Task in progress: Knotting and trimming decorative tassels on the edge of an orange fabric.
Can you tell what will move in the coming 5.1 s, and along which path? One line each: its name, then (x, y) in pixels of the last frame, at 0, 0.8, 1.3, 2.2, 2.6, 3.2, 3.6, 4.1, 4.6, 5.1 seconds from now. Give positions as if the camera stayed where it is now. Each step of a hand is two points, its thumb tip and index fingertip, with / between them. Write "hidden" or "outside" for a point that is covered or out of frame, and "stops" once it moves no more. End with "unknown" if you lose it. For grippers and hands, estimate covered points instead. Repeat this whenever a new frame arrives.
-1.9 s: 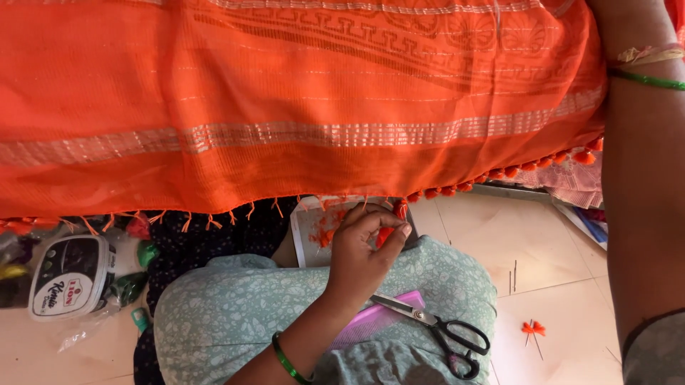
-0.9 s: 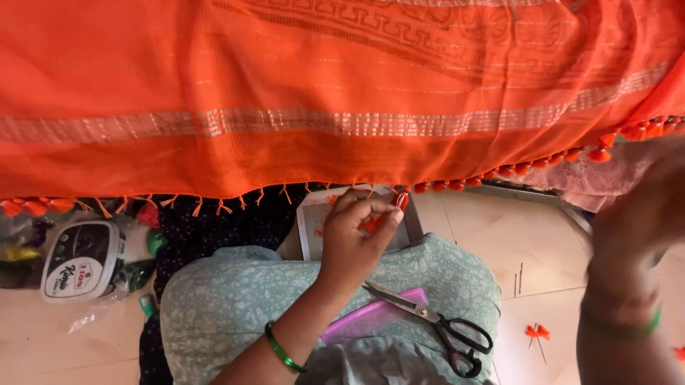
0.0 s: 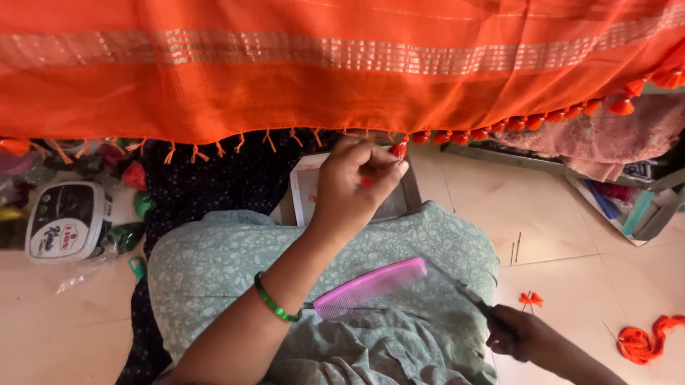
black-handled scissors: (471, 297) (471, 236) (487, 274) (443, 260) (439, 256) (486, 223) (504, 195) (475, 166) (464, 169) (457, 242)
short orange thread bundle on a needle: (375, 174) (384, 169) (380, 170) (385, 164) (389, 164) (386, 173) (387, 172) (382, 177) (381, 178) (345, 204)
orange fabric with tasselled edge: (337, 56) (334, 49) (340, 53) (347, 45) (345, 46) (347, 47) (342, 43) (334, 41) (334, 41) (349, 47)
left hand: (401, 165)/(393, 165) (385, 165)/(384, 169) (382, 149)/(377, 130) (403, 143)/(399, 127) (398, 138)/(403, 142) (402, 148)/(407, 150) (392, 155)/(403, 155) (387, 156)/(396, 162) (385, 156)/(395, 162) (349, 190)/(356, 195)
right hand: (499, 337)/(494, 329) (506, 296)/(504, 292) (482, 307)/(494, 295) (455, 301)/(465, 278) (454, 297)/(461, 273) (493, 276)/(507, 257) (526, 260)/(549, 228) (508, 230)/(539, 199) (493, 233)/(532, 209) (477, 289)/(498, 274)

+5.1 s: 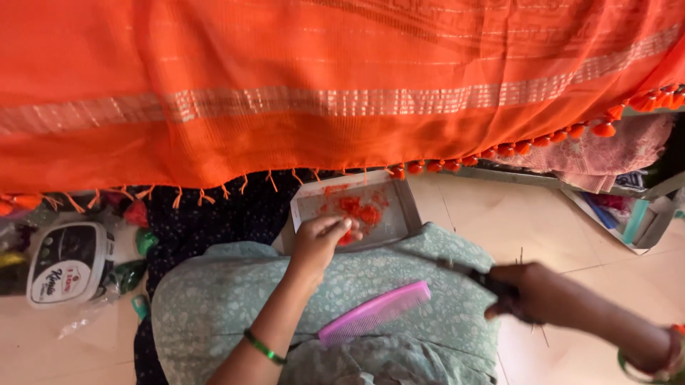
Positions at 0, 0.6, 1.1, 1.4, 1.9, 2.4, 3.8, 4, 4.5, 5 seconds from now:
black-handled scissors: (460, 269) (420, 327) (420, 327) (420, 327) (420, 327) (420, 327) (420, 327) (420, 327) (420, 327) (452, 338)
short orange thread bundle on a needle: (347, 234) (400, 262) (469, 195) (443, 211) (340, 272) (521, 221) (458, 243) (522, 258) (495, 287) (495, 287)
left hand: (350, 221)/(358, 225) (382, 241)/(396, 249) (353, 239)/(342, 240) (366, 247)/(363, 249) (401, 276)/(401, 249) (352, 256)/(345, 259) (398, 186)/(398, 179) (398, 186)/(393, 176) (412, 180)/(406, 164) (417, 173)/(414, 157)
right hand: (483, 314)/(502, 298) (401, 287)/(393, 262) (468, 211)/(464, 207) (471, 215)/(470, 208) (399, 260)/(400, 252) (581, 207)/(580, 207) (487, 232)/(484, 230) (536, 248)/(533, 243) (460, 318)/(457, 309) (479, 375)/(473, 351)

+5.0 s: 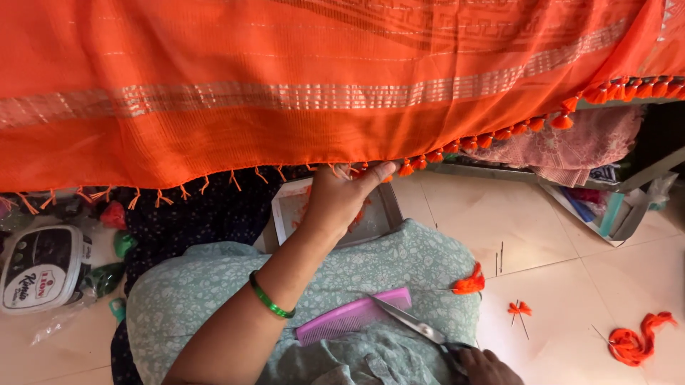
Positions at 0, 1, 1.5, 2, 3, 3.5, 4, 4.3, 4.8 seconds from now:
black-handled scissors: (433, 336) (471, 234) (474, 227) (474, 224) (378, 325) stops
short orange thread bundle on a needle: (470, 282) (470, 282) (470, 282) (470, 282) (482, 266) (342, 232) (517, 209) (514, 262) (490, 231)
orange fabric with tasselled edge: (316, 81) (311, 83) (313, 84) (313, 82) (324, 83) (324, 83) (324, 83) (330, 78) (343, 82)
left hand: (389, 169)/(385, 153) (380, 181)/(386, 178) (376, 184)/(380, 179) (377, 182)/(378, 173) (348, 208)/(352, 211) (399, 266)/(397, 248) (266, 222)/(256, 212) outside/(27, 85) outside/(23, 91)
right hand: (463, 373)/(458, 349) (514, 289)/(533, 269) (517, 286)/(536, 265) (513, 282)/(531, 261) (458, 283)/(445, 272) (406, 253)/(404, 248) (560, 197)/(563, 200) (551, 234)/(552, 232) (518, 205)/(515, 201)

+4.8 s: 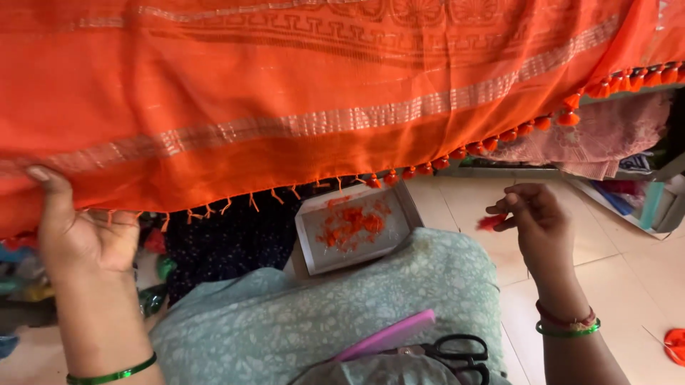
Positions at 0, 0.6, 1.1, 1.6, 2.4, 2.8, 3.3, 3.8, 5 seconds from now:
short orange thread bundle on a needle: (492, 222) (595, 288) (436, 214) (398, 224) (396, 227) (391, 232) (376, 230) (382, 228) (357, 232)
shallow grey tray of orange clippings: (355, 226) (355, 226) (355, 226) (362, 216) (365, 218) (340, 226) (309, 224) stops
orange fabric with tasselled edge: (337, 96) (309, 97) (324, 98) stops
left hand: (22, 167)/(57, 134) (9, 159)/(39, 122) (177, 209)/(190, 191) (306, 250)/(300, 240) (321, 242)/(315, 239) (294, 240)/(290, 231) (337, 244)/(332, 225) (339, 273)/(335, 274) (248, 257)/(241, 260)
right hand: (516, 195)/(513, 191) (619, 233)/(606, 234) (442, 197)/(440, 193) (403, 214)/(402, 213) (403, 218)/(403, 217) (405, 219)/(403, 218) (375, 224)/(374, 221) (418, 201)/(415, 201) (363, 219)/(364, 216)

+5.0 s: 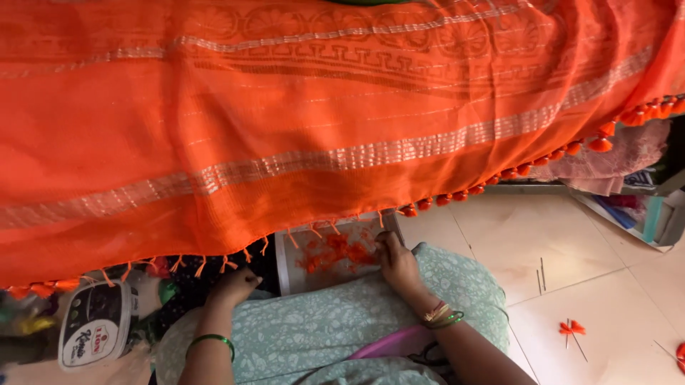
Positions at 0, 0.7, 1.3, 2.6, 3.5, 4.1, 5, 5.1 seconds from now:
pink comb: (392, 342) (392, 342) (392, 342) (392, 342) (392, 342) (382, 343) (544, 306) (563, 308)
short orange thread bundle on a needle: (377, 255) (376, 258) (376, 260) (366, 279) (374, 291) (313, 271) (515, 289) (514, 294)
left hand: (260, 278)/(251, 280) (258, 277)/(253, 281) (258, 278)/(252, 280) (377, 298)/(378, 285) (374, 305)/(375, 303) (318, 273)/(320, 272) (487, 276)/(492, 279) (482, 283)/(486, 286)
right hand: (383, 241)/(383, 238) (379, 245)/(380, 242) (380, 246)/(381, 244) (382, 270)/(382, 270) (382, 288)/(381, 285) (382, 353)/(372, 339) (550, 317)/(538, 309) (566, 317)/(553, 311)

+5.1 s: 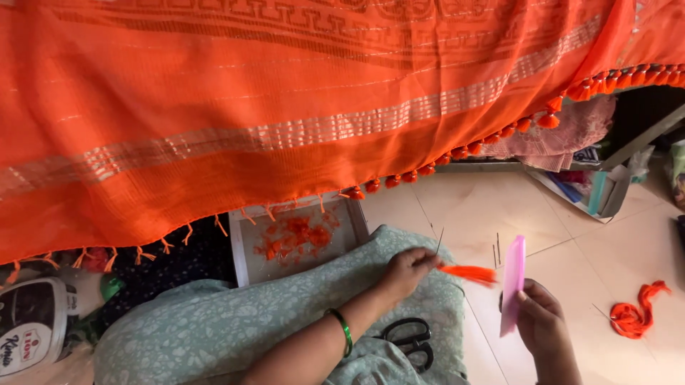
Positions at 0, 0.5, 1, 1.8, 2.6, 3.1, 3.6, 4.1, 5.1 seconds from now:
pink comb: (513, 286) (476, 269) (439, 271) (465, 264) (491, 284) (381, 301) (358, 289) stops
short orange thread bundle on a needle: (468, 274) (442, 284) (438, 286) (437, 286) (431, 287) (317, 238) (325, 253) (405, 217) (365, 241)
left hand: (438, 264)/(442, 267) (423, 296)/(426, 299) (420, 297)/(422, 300) (416, 298)/(419, 300) (406, 285)/(409, 288) (344, 245)/(341, 245) (357, 280)/(353, 260) (342, 230)/(338, 218) (348, 199)/(350, 191)
right hand: (515, 294)/(505, 288) (477, 292)/(488, 288) (464, 297)/(468, 289) (463, 292)/(470, 280) (487, 291)/(491, 286) (425, 287)/(420, 267) (362, 252)/(361, 250) (435, 197)/(432, 195) (382, 222)/(378, 214)

